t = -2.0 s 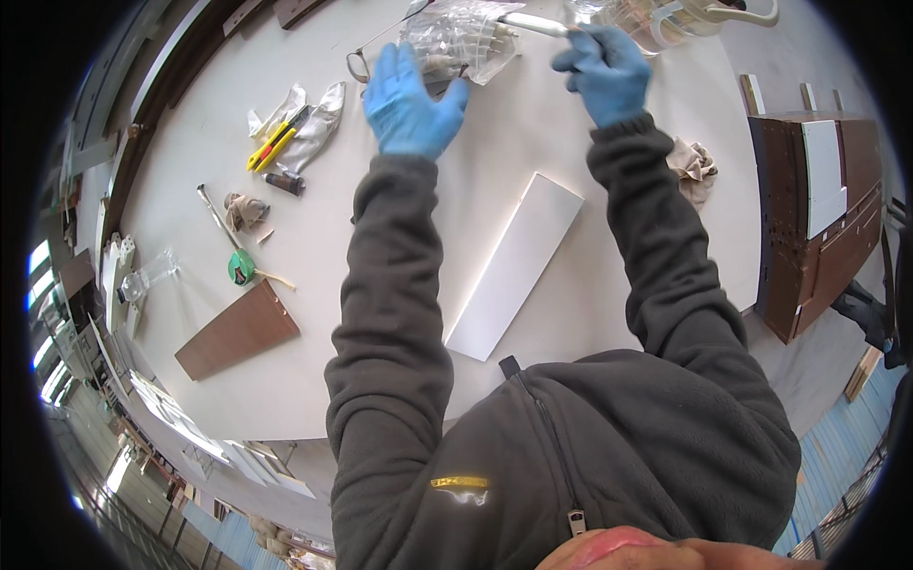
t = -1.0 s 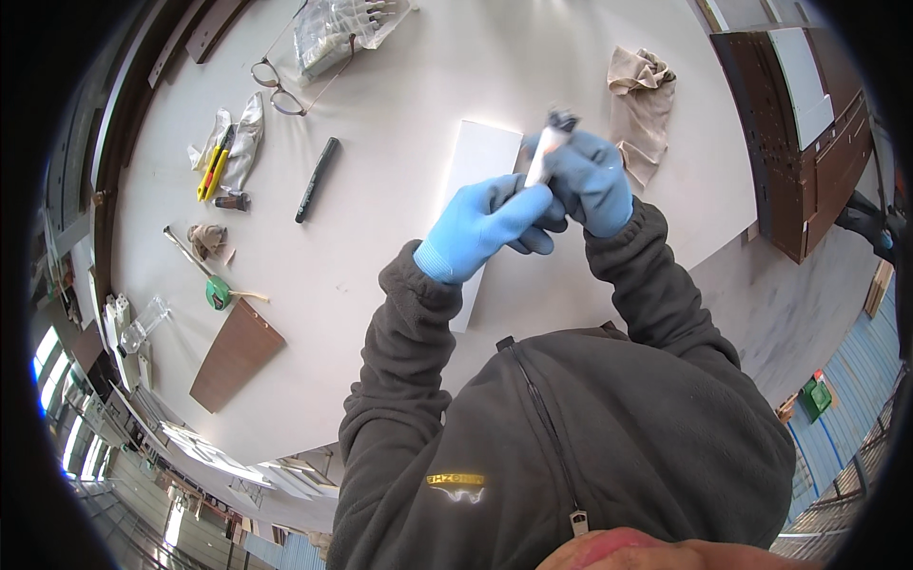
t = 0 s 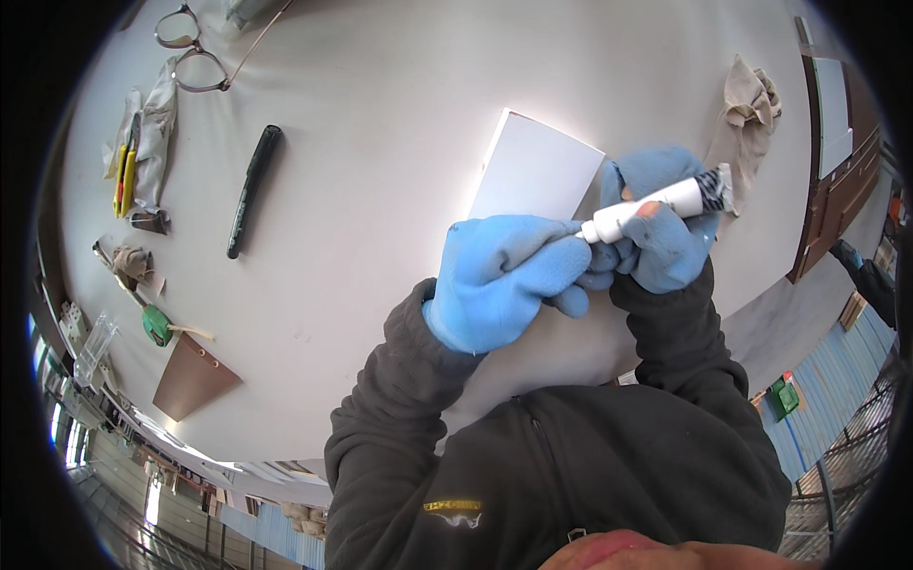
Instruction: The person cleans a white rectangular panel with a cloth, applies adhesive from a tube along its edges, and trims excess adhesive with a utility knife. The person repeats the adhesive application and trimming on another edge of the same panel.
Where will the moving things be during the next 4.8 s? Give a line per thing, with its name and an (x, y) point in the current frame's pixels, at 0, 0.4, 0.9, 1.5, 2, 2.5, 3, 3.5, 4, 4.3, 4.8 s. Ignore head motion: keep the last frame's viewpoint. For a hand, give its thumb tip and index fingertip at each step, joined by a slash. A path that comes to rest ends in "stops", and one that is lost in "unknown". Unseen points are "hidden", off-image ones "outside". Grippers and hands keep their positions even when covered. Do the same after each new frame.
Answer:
white adhesive tube: (656, 207) (650, 119) (616, 159) (604, 160) (605, 161) (609, 161) (616, 163) (624, 165) (618, 162) (621, 162) (629, 162)
left hand: (573, 240)/(598, 247) (569, 265)/(596, 261) (564, 273)/(585, 260) stops
right hand: (643, 190)/(635, 169) (646, 119)/(623, 111) (550, 161)/(578, 170) (533, 162)/(585, 168) (529, 163)/(583, 169) (537, 156)/(593, 171) (544, 153)/(606, 176) (553, 154)/(603, 179) (552, 148)/(606, 177) (555, 143)/(604, 175) (564, 139)/(608, 179)

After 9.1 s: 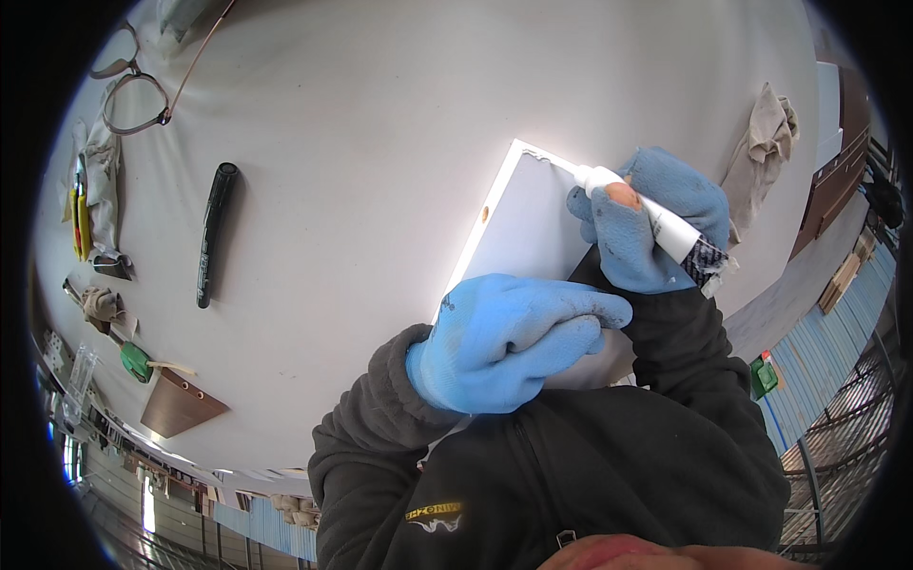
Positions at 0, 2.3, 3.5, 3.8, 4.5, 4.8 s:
white adhesive tube: (652, 214) (753, 444) (681, 254) (745, 235) (647, 150) (618, 146)
white rectangular panel: (521, 261) (502, 277) (502, 277) (502, 277) (510, 259) (508, 258)
left hand: (582, 332)/(610, 313) (648, 420)/(677, 390) (623, 343)/(627, 338) (622, 321)/(616, 266) (590, 277)/(597, 245) (592, 279)/(594, 268)
right hand: (585, 183)/(626, 221) (727, 466)/(707, 432) (634, 277)/(682, 230) (696, 236)/(694, 166) (617, 150)/(604, 133) (583, 144)/(585, 122)

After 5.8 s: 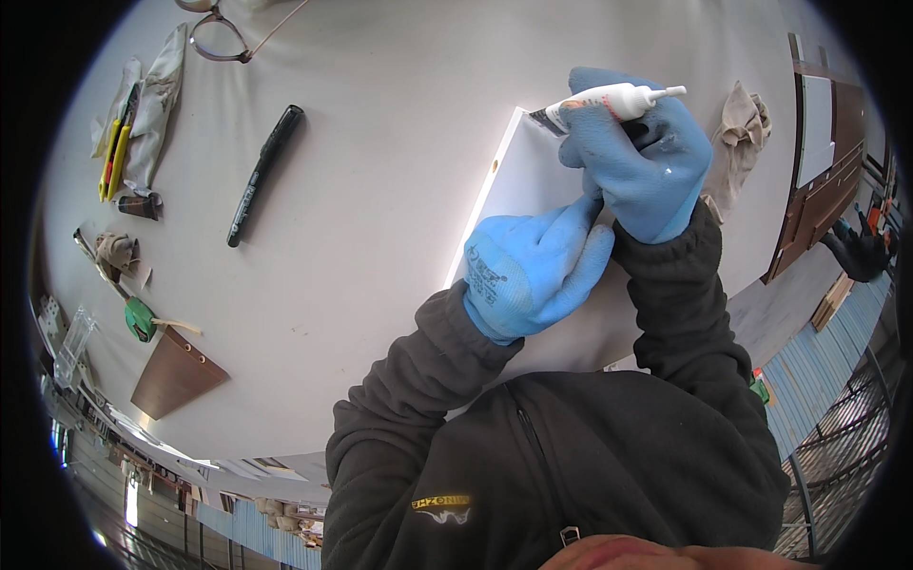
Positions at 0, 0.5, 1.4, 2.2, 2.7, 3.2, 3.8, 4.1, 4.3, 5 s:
white adhesive tube: (601, 104) (593, 100) (629, 91) (599, 93) (593, 96) (632, 101) (602, 107) (623, 105) (616, 109) (609, 88)
left hand: (596, 230)/(599, 212) (593, 229)/(601, 213) (595, 224)/(602, 198) (598, 237)/(592, 199) stops
right hand: (567, 112)/(575, 96) (556, 103)/(568, 89) (588, 92)/(597, 80) (573, 88)/(577, 78) (564, 93)/(571, 82) (585, 107)/(590, 93) (570, 109)/(582, 96) (582, 105)/(596, 88) (580, 111)/(594, 97) (561, 102)/(570, 81)

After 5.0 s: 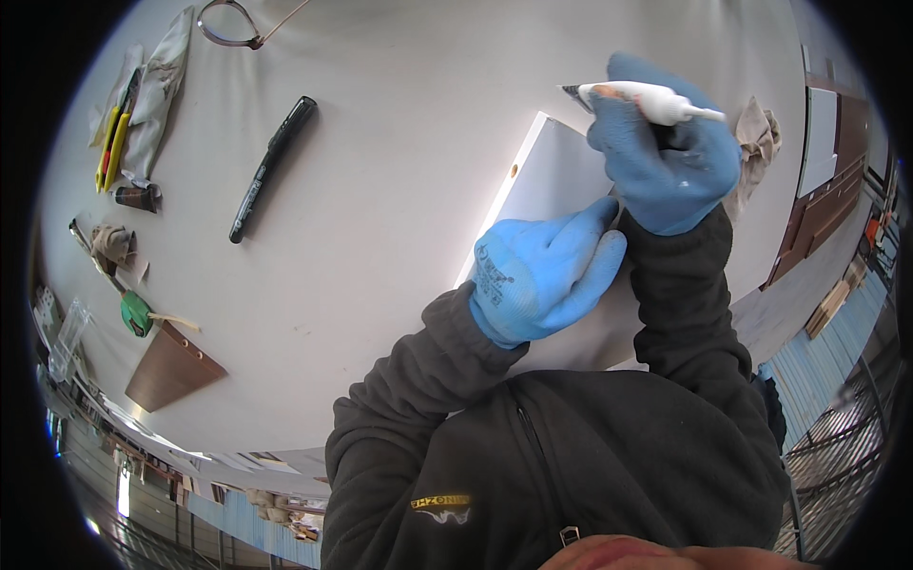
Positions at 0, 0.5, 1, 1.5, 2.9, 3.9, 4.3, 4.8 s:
white adhesive tube: (636, 100) (654, 96) (627, 175) (710, 173) (639, 144) (643, 109) (614, 121) (634, 106)
left hand: (612, 243)/(607, 206) (606, 237)/(608, 205) (627, 261)/(610, 201) (626, 249)/(603, 192) (627, 255)/(610, 193) (624, 247)/(609, 200) stops
right hand: (587, 110)/(599, 89) (635, 101)/(633, 79) (605, 214)/(625, 149) (690, 167)/(680, 142) (603, 143)/(617, 119) (610, 120)/(611, 90) (589, 130)/(586, 106) (592, 115)/(595, 82)

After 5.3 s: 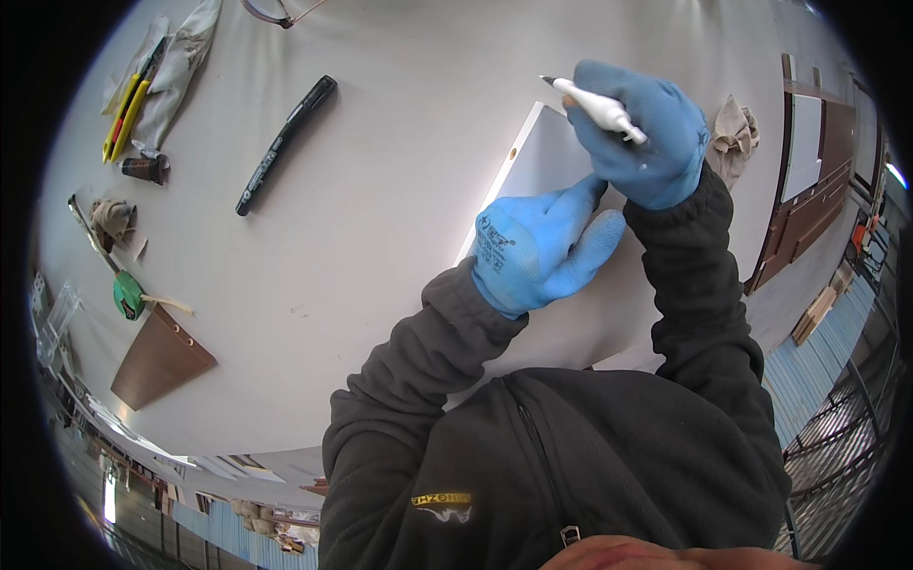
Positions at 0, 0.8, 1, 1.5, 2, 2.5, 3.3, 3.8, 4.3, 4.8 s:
white adhesive tube: (592, 105) (632, 113) (619, 112) (575, 90) (185, 94) (190, 45) stops
white rectangular panel: (538, 204) (534, 204) (534, 204) (538, 195) (457, 344) (489, 293) (656, 437) (603, 530) (618, 569) outside
left hand: (612, 219)/(601, 187) (607, 215)/(600, 185) (604, 217)/(600, 188) (597, 216)/(602, 187) (341, 248)/(293, 203) (521, 294)/(458, 240) (592, 437)/(534, 372) (541, 464)/(591, 394) (586, 528)/(611, 390) (551, 543)/(587, 399)
right hand: (569, 104)/(566, 86) (611, 112)/(609, 104) (596, 117)/(594, 107) (565, 92)/(563, 50) (217, 77)/(181, 62) (453, 152)/(416, 108) (673, 337)/(625, 315) (613, 440)/(550, 404) (685, 276)/(690, 165) (732, 214)/(720, 135)

